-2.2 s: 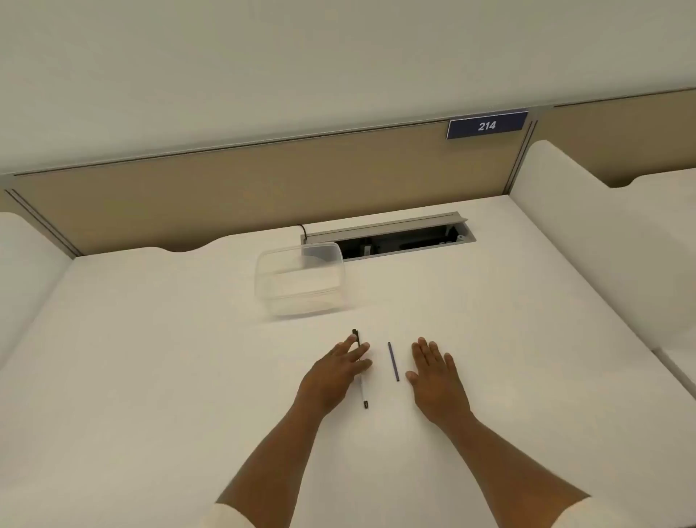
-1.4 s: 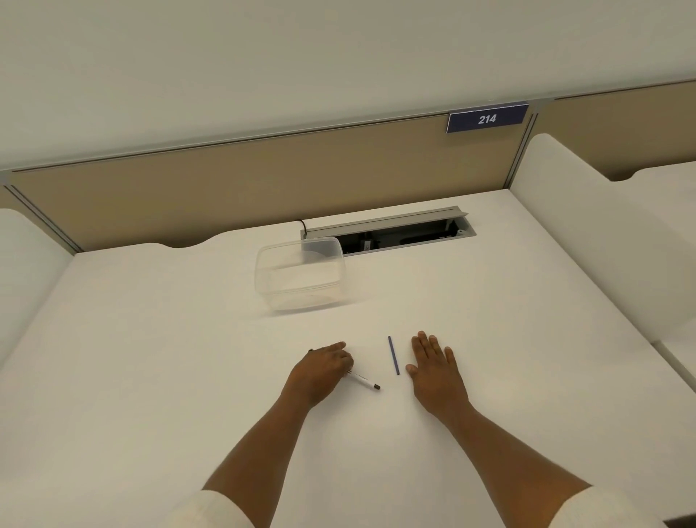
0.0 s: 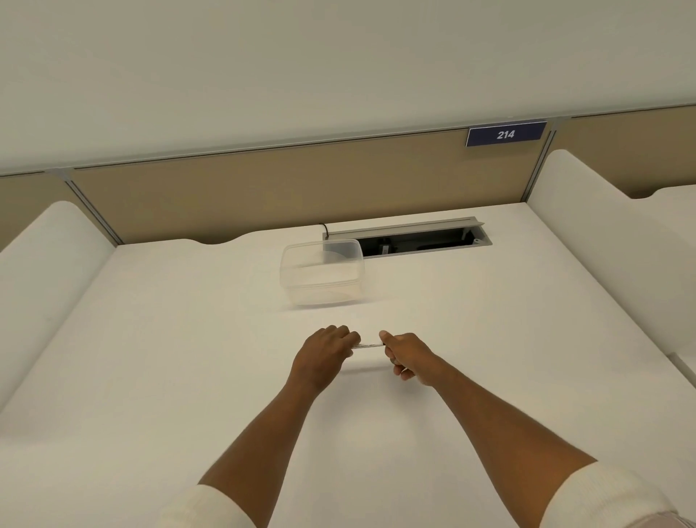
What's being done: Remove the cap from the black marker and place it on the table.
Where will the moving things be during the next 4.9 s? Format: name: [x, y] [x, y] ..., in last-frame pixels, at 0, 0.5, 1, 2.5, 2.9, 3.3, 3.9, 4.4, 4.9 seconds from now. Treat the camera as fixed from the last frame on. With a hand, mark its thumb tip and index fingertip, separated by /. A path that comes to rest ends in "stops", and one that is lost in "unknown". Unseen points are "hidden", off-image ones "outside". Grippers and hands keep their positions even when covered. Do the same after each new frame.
white marker with black cap: [356, 346] [352, 337] [346, 335] stops
left hand: [344, 350]/[350, 345] [340, 336]/[345, 340] [330, 333]/[338, 338] stops
right hand: [382, 334]/[392, 356] [378, 323]/[390, 339] [377, 320]/[380, 346] [369, 329]/[375, 338] [371, 328]/[376, 340] [372, 325]/[375, 340] [373, 328]/[378, 338] [373, 328]/[375, 339] [376, 322]/[378, 340]

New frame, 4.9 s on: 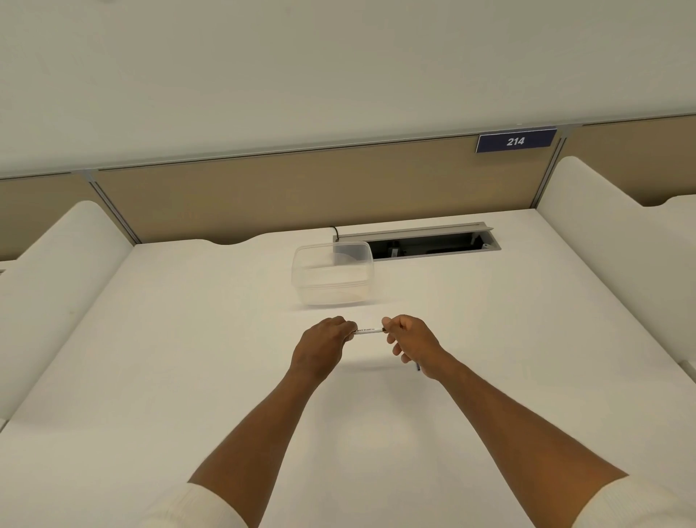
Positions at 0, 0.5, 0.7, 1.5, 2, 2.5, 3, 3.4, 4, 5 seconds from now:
white marker with black cap: [356, 331] [355, 333] [354, 336] [355, 337] [355, 336] [347, 332] [346, 333] [347, 334] [343, 332] [328, 332]
left hand: [342, 333]/[350, 335] [342, 335]/[349, 337] [342, 337]/[349, 339] [344, 338]/[350, 340] [353, 338]/[354, 337] [351, 335]/[351, 334] [349, 333]/[350, 332] [351, 335]/[353, 336] [340, 329]/[342, 336] [324, 333]/[326, 340]
right hand: [385, 321]/[386, 339] [385, 323]/[386, 346] [384, 336]/[386, 343] [381, 334]/[384, 344] [379, 327]/[383, 344] [378, 325]/[380, 342] [372, 326]/[376, 342] [374, 324]/[381, 347] [368, 322]/[369, 342] [390, 336]/[387, 336]

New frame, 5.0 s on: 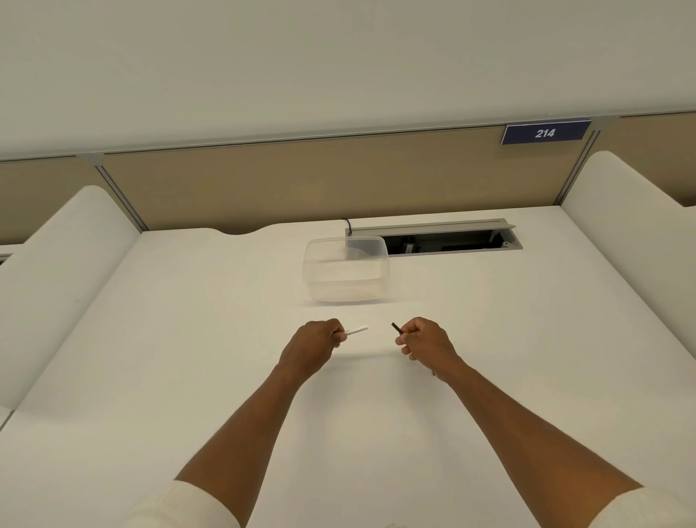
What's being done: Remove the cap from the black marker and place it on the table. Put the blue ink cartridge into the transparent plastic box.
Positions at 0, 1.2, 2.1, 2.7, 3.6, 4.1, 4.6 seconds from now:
white marker with black cap: [341, 333] [333, 340] [342, 336] [367, 301] [364, 319] stops
short black marker end plug: [398, 329] [394, 350] hidden hidden hidden hidden hidden
left hand: [337, 334]/[339, 341] [339, 345]/[333, 349] [350, 340]/[352, 334] [343, 356]/[332, 325] [342, 360]/[330, 330] stops
right hand: [406, 339]/[402, 339] [396, 350]/[402, 360] [368, 340]/[366, 344] [374, 338]/[375, 337] [371, 354]/[367, 350] stops

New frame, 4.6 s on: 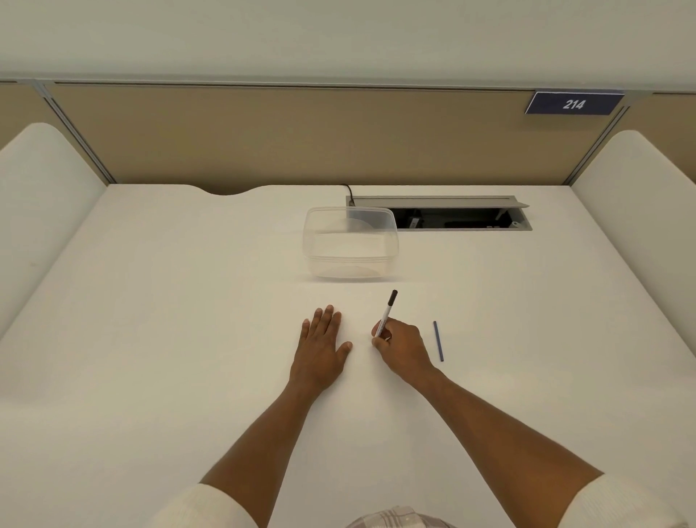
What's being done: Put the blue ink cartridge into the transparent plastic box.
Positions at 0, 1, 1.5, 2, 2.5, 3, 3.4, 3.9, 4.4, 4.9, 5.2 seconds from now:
white marker with black cap: [386, 314] [386, 309] [410, 281] [383, 322] [383, 338] stops
dark ink cartridge: hidden [363, 344] [360, 334] [360, 334] [358, 333] [358, 332] [362, 336] [361, 340] [368, 300] [359, 238] [349, 236]
left hand: [346, 341]/[337, 311] [365, 348]/[363, 348] [361, 346]/[356, 352] [357, 347]/[353, 354] [356, 346]/[349, 354] [356, 345]/[351, 353] [355, 347]/[350, 353] [351, 340]/[347, 343] [345, 327]/[335, 297] [343, 322]/[328, 290] [341, 318]/[323, 288]
right hand: [375, 340]/[374, 338] [373, 329]/[371, 330] [396, 304]/[396, 300] [390, 345]/[393, 347] [387, 354]/[393, 353] [383, 354]/[392, 352] [378, 343]/[384, 335] [375, 337]/[368, 340] [391, 304]/[384, 306] [379, 237]/[373, 239] [367, 234]/[361, 238]

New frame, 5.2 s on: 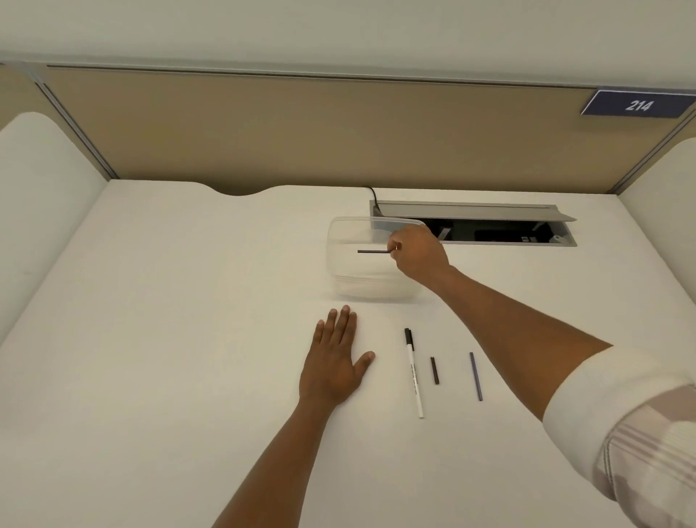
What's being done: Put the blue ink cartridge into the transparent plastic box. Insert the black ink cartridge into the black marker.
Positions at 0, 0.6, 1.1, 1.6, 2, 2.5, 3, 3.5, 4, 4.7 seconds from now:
white marker with black cap: [414, 372] [414, 372] [414, 372] [414, 372] [414, 372] [414, 372] [414, 372] [414, 372] [409, 381] [404, 388]
dark ink cartridge: [376, 251] [368, 264] stops
left hand: [368, 348]/[347, 311] [365, 345]/[341, 310] [366, 345]/[342, 310] [365, 345]/[341, 310] [363, 347]/[341, 312] [361, 374]/[342, 337] [384, 405]/[368, 365] [409, 397]/[417, 361] [402, 386]/[408, 385] [393, 380]/[400, 383]
right hand: [398, 251]/[391, 255] [390, 262]/[383, 265] [392, 263]/[384, 265] [393, 255]/[387, 256] [410, 233]/[401, 237] [452, 308]/[446, 292] [478, 385]/[482, 365] [484, 390]/[489, 371] [484, 385]/[485, 370] [479, 378]/[485, 373]

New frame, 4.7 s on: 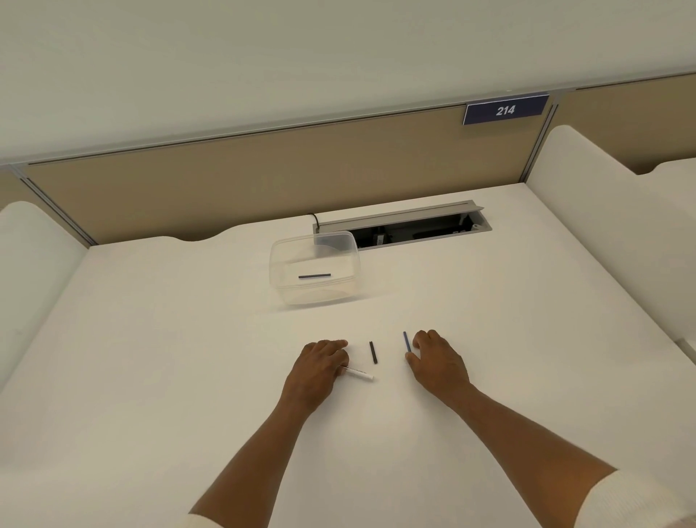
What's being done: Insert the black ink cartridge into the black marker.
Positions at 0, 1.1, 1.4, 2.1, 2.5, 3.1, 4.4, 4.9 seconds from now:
white marker with black cap: [344, 369] [338, 347] [339, 348] [352, 351] [349, 346] [346, 346] [318, 334] [317, 338]
blue ink cartridge: [409, 347] [383, 341] [381, 344] [380, 350] [381, 337] [366, 341] hidden hidden
left hand: [336, 366]/[341, 367] [332, 350]/[339, 346] [333, 352]/[339, 347] [346, 353]/[353, 350] [341, 351]/[345, 347] [341, 352]/[345, 347] [321, 337]/[316, 332] [317, 344]/[317, 337]
right hand: [410, 351]/[417, 347] [398, 342]/[396, 346] [397, 345]/[396, 350] [388, 341]/[387, 345] [396, 330]/[392, 335] [385, 338]/[380, 335] [370, 355]/[382, 351] [392, 348]/[391, 351]

